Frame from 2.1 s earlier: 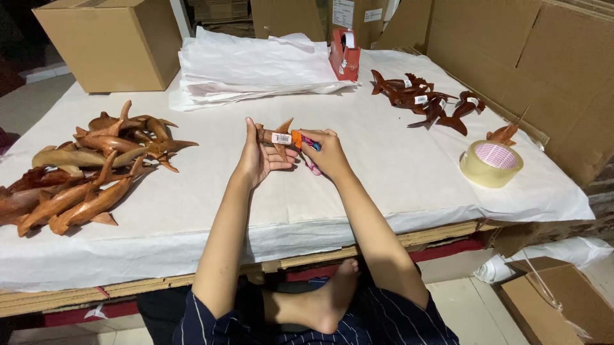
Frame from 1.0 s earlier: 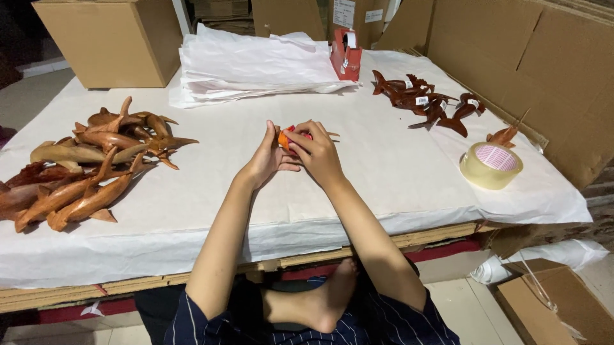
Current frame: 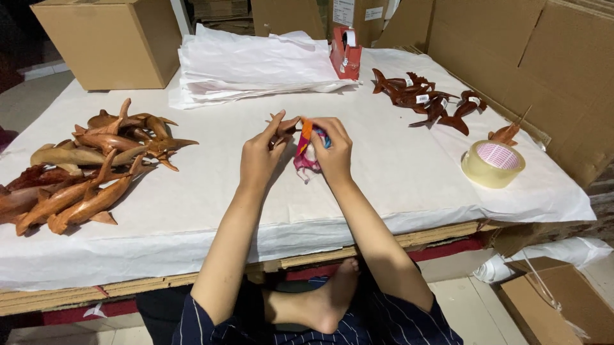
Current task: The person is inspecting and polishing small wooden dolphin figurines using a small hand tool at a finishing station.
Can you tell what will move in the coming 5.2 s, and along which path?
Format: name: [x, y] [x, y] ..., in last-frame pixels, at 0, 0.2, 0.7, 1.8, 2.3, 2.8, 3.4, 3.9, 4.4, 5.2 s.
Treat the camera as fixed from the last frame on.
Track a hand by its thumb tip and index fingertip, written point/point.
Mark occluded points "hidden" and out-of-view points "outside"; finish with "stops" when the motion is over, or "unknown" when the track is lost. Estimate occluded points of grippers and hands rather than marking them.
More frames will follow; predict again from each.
carved wooden hammerhead shark figurine: [286, 128] [284, 129] [283, 131] [287, 136] [281, 130] [280, 131] [278, 132] stops
multicolored polishing cloth: [309, 149] [296, 162] [298, 163] [301, 165] [308, 161] [300, 160] [303, 160] [309, 161] [313, 147] [326, 140]
left hand: [288, 142]/[285, 110] [284, 142]/[282, 114] [286, 148]/[283, 119] [291, 150]/[292, 125] [284, 140]/[281, 117] [286, 143]/[283, 119] [285, 140]/[287, 125] [282, 139]/[293, 124] [283, 141]/[285, 122] [285, 137]/[288, 120]
right hand: [309, 129]/[308, 119] [291, 138]/[293, 132] [295, 137]/[295, 136] [303, 140]/[306, 131] [303, 130]/[308, 123] [298, 138]/[298, 132] [310, 135]/[308, 130] [314, 138]/[317, 132] [321, 127]/[323, 127] [343, 123]/[345, 120]

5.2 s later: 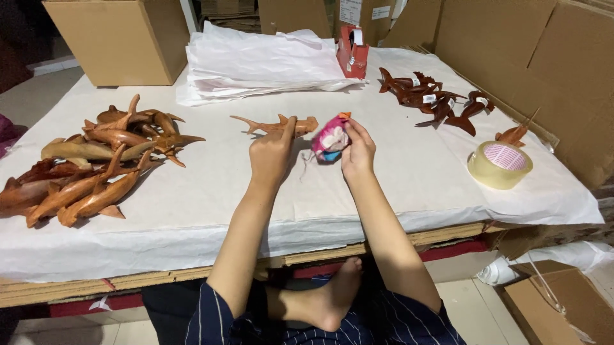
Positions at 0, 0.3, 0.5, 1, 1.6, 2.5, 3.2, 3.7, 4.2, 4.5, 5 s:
carved wooden hammerhead shark figurine: [280, 127] [284, 130] [280, 129] [286, 125] [292, 126] [295, 129] [287, 128] [306, 135] stops
multicolored polishing cloth: [331, 139] [313, 125] [312, 129] [320, 138] [320, 151] [318, 140] [318, 147] [326, 145] [329, 148] [329, 149] [325, 151]
left hand: [290, 135]/[294, 118] [301, 144]/[305, 129] [293, 139]/[300, 125] [294, 135]/[305, 128] [293, 136]/[308, 126] [294, 140]/[293, 117] [297, 138]/[300, 121] [313, 146]/[300, 120] [310, 146]/[302, 125] [306, 148]/[307, 124] [301, 147]/[301, 121]
right hand: [348, 122]/[350, 119] [313, 131]/[312, 126] [306, 136]/[307, 120] [315, 130]/[313, 128] [317, 130]/[316, 141] [309, 135]/[307, 127] [306, 135]/[308, 126] [324, 125]/[326, 116] [322, 126]/[326, 122] [325, 123]/[327, 124] [322, 126]/[319, 134]

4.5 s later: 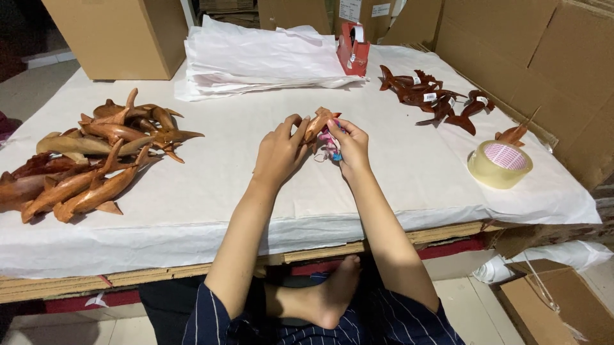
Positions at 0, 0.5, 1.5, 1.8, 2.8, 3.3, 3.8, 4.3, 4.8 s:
carved wooden hammerhead shark figurine: [309, 131] [306, 129] [312, 133] [307, 131] [310, 132] [312, 137] [309, 131] [304, 130] [279, 116]
multicolored polishing cloth: [330, 145] [325, 147] [332, 131] [327, 133] [330, 131] [330, 125] [350, 130] [335, 132] [346, 132]
left hand: [307, 144]/[308, 119] [302, 142]/[302, 116] [309, 147]/[311, 124] [304, 144]/[303, 121] [307, 145]/[304, 123] [315, 150]/[311, 128] [315, 141]/[311, 121] [308, 140]/[310, 126] [289, 124]/[280, 110]
right hand: [326, 119]/[328, 120] [323, 121]/[320, 129] [327, 121]/[333, 117] [315, 133]/[323, 115] [326, 132]/[327, 110] [326, 119]/[325, 111] [359, 110]/[351, 119] [331, 117]/[332, 121] [357, 112]/[350, 122]

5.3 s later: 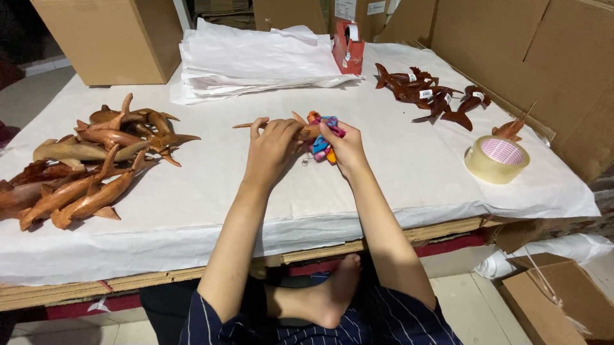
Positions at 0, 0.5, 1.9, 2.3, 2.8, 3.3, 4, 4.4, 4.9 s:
carved wooden hammerhead shark figurine: [297, 131] [301, 133] [297, 126] [295, 129] [288, 127] [269, 133] [282, 129] [270, 129] [268, 128]
multicolored polishing cloth: [325, 139] [332, 140] [307, 126] [314, 134] [329, 119] [280, 126] [299, 137] [302, 142] [302, 141]
left hand: [306, 141]/[303, 125] [307, 140]/[304, 125] [300, 132]/[295, 115] [301, 136]/[294, 120] [279, 123]/[269, 111] [251, 113]/[256, 119] [268, 117]/[268, 114] [262, 115]/[254, 108] [259, 117]/[247, 115]
right hand: [320, 122]/[321, 123] [326, 120]/[327, 130] [306, 138]/[298, 114] [310, 133]/[305, 128] [325, 115]/[327, 108] [298, 143]/[277, 122] [307, 147]/[293, 126] [311, 150]/[295, 132] [313, 148]/[304, 135]

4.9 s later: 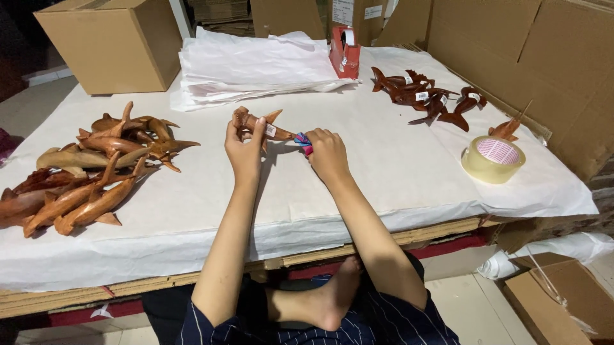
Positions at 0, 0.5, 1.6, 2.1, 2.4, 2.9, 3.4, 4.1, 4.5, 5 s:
carved wooden hammerhead shark figurine: [270, 130] [278, 134] [267, 136] [270, 138] [272, 138] [275, 137] [295, 138] [289, 124] [298, 146] [302, 150]
multicolored polishing cloth: [304, 143] [309, 134] [309, 144] [309, 151] [318, 159] [319, 161] [336, 143] [351, 140] [337, 131] [309, 141]
left hand: [261, 120]/[249, 118] [268, 124]/[255, 130] [246, 124]/[247, 135] [248, 123]/[249, 132] [251, 120]/[250, 124] [255, 119]/[254, 122] [278, 127]/[268, 126] [276, 125]/[271, 123] [292, 134]/[283, 142] [292, 135]/[285, 145]
right hand: [315, 150]/[305, 137] [308, 144]/[303, 121] [296, 142]/[298, 136] [296, 145]/[297, 150] [346, 115]/[299, 148] [306, 129]/[308, 154] [339, 124]/[329, 133] [364, 117]/[353, 137] [339, 119]/[349, 117] [306, 132]/[300, 142]

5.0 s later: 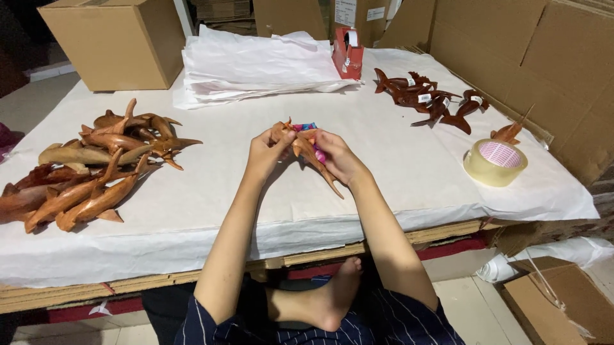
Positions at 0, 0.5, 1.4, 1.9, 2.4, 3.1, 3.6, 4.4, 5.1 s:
carved wooden hammerhead shark figurine: [304, 148] [311, 148] [301, 142] [308, 146] [311, 149] [323, 142] [338, 130] [322, 123] [305, 115]
multicolored polishing cloth: [311, 138] [322, 131] [307, 127] [324, 136] [325, 132] [349, 130] [361, 126] [349, 128] [334, 135]
left hand: [294, 133]/[287, 143] [300, 135]/[291, 140] [295, 131]/[288, 140] [308, 145]/[300, 147] [310, 152]/[300, 149] [331, 172]/[318, 156] [331, 173]/[327, 152] [338, 181]/[327, 156] [299, 137]/[295, 115]
right hand: [309, 128]/[302, 139] [303, 129]/[303, 126] [304, 135]/[306, 134] [309, 135]/[314, 129] [305, 131]/[308, 133] [332, 120]/[336, 119] [358, 114]/[355, 116] [345, 113]/[350, 117] [329, 119]/[332, 120]

